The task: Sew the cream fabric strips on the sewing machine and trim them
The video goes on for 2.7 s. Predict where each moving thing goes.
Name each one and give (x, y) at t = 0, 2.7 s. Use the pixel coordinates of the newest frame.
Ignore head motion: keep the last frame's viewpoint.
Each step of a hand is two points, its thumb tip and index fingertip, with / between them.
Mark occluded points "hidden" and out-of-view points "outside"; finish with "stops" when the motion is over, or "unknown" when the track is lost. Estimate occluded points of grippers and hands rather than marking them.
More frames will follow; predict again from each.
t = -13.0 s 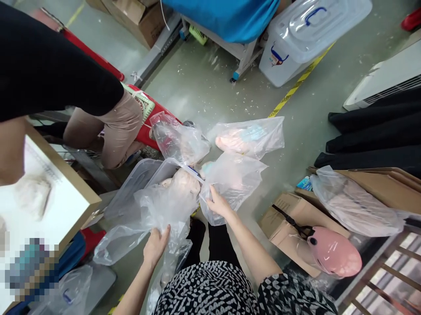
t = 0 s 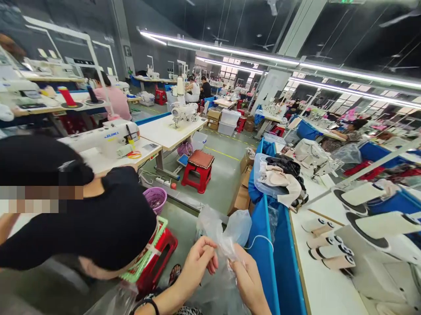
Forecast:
large clear plastic bag: (220, 262) (253, 107)
left hand: (217, 245)/(216, 249) (251, 110)/(250, 113)
right hand: (230, 260)/(222, 266) (258, 104)/(258, 101)

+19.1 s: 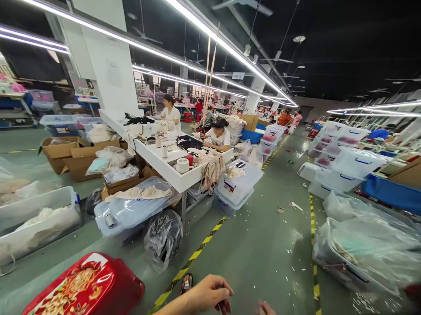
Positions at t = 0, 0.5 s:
left hand: (229, 296)/(230, 298) (236, 189)/(236, 194)

